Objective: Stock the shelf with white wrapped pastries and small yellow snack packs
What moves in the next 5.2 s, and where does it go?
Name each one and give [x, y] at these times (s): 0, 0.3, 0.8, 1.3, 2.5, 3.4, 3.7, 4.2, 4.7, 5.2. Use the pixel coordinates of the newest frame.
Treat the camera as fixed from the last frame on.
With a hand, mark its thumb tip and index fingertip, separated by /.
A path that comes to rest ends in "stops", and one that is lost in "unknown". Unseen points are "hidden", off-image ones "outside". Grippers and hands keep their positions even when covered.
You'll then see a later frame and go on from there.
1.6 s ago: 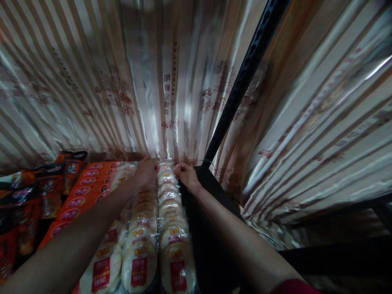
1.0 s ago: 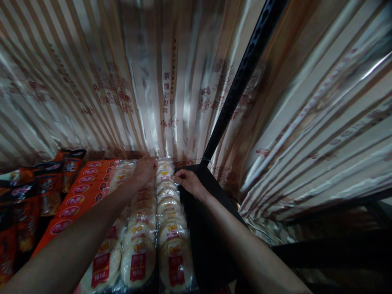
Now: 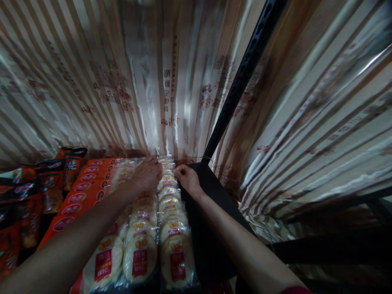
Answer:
white wrapped round pastry: [169, 193] [169, 193] [169, 193] [168, 189] [169, 188] [169, 188] [169, 186] stops
white wrapped round pastry: [171, 208] [171, 208] [171, 208] [171, 208] [171, 208] [171, 208] [171, 208] [171, 208] [171, 199] [170, 196]
left hand: [161, 173]/[159, 175] [161, 171]/[160, 172] [158, 170]/[159, 172] [158, 170]/[159, 171] [164, 186]/[164, 189] [162, 185]/[162, 186] [164, 184]/[162, 186] [165, 192]/[162, 189] stops
right hand: [175, 171]/[176, 174] [174, 171]/[175, 174] [175, 172]/[177, 173] [175, 184]/[178, 185] [177, 178]/[177, 181] [177, 190]/[177, 193] [179, 188]/[178, 192] [178, 186]/[178, 189] [177, 206]/[179, 207] [180, 198]/[179, 202]

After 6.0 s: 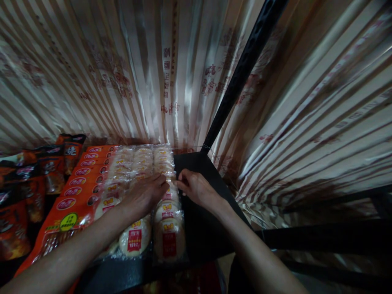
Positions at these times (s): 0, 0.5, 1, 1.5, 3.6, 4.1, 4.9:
left hand: [167, 193]/[165, 193] [164, 192]/[166, 193] [163, 190]/[163, 194] [164, 196]/[163, 195] [172, 233]/[169, 211] [174, 232]/[167, 209] [164, 233]/[154, 211]
right hand: [176, 183]/[179, 186] [174, 200]/[179, 204] [174, 194]/[178, 197] [174, 209]/[186, 216] [171, 161]/[172, 154] unknown

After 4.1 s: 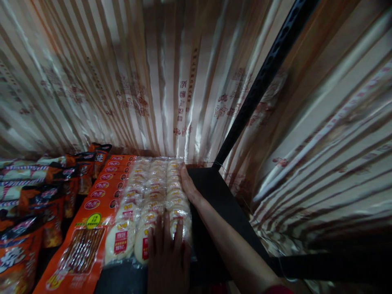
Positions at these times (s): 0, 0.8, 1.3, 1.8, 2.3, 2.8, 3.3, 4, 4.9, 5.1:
left hand: [186, 245]/[181, 221] [177, 243]/[169, 220] [175, 242]/[170, 220] [172, 241]/[160, 220] [169, 241]/[157, 220] [169, 244]/[159, 222] [123, 251]/[97, 237] [133, 229]/[115, 214] unknown

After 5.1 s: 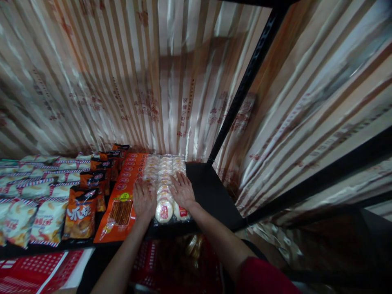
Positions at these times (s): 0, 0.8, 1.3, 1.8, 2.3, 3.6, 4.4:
left hand: [153, 192]/[147, 181] [168, 191]/[165, 180] [169, 181]/[167, 172] [171, 178]/[167, 170] [163, 174]/[158, 166] [172, 172]/[170, 165] [189, 219]/[190, 206]
right hand: [171, 187]/[171, 177] [172, 188]/[172, 177] [172, 187]/[172, 177] [172, 188]/[172, 178] [171, 187]/[172, 177] [171, 187]/[172, 176] [176, 172]/[176, 165]

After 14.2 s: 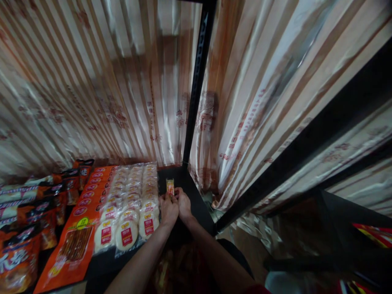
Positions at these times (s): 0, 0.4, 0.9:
small yellow snack pack: [170, 187] [166, 178] [165, 170]
left hand: [171, 196]/[169, 194] [169, 188]/[170, 186] [168, 179]/[168, 177]
right hand: [174, 196]/[173, 192] [171, 186]/[169, 183] [168, 178]/[166, 175]

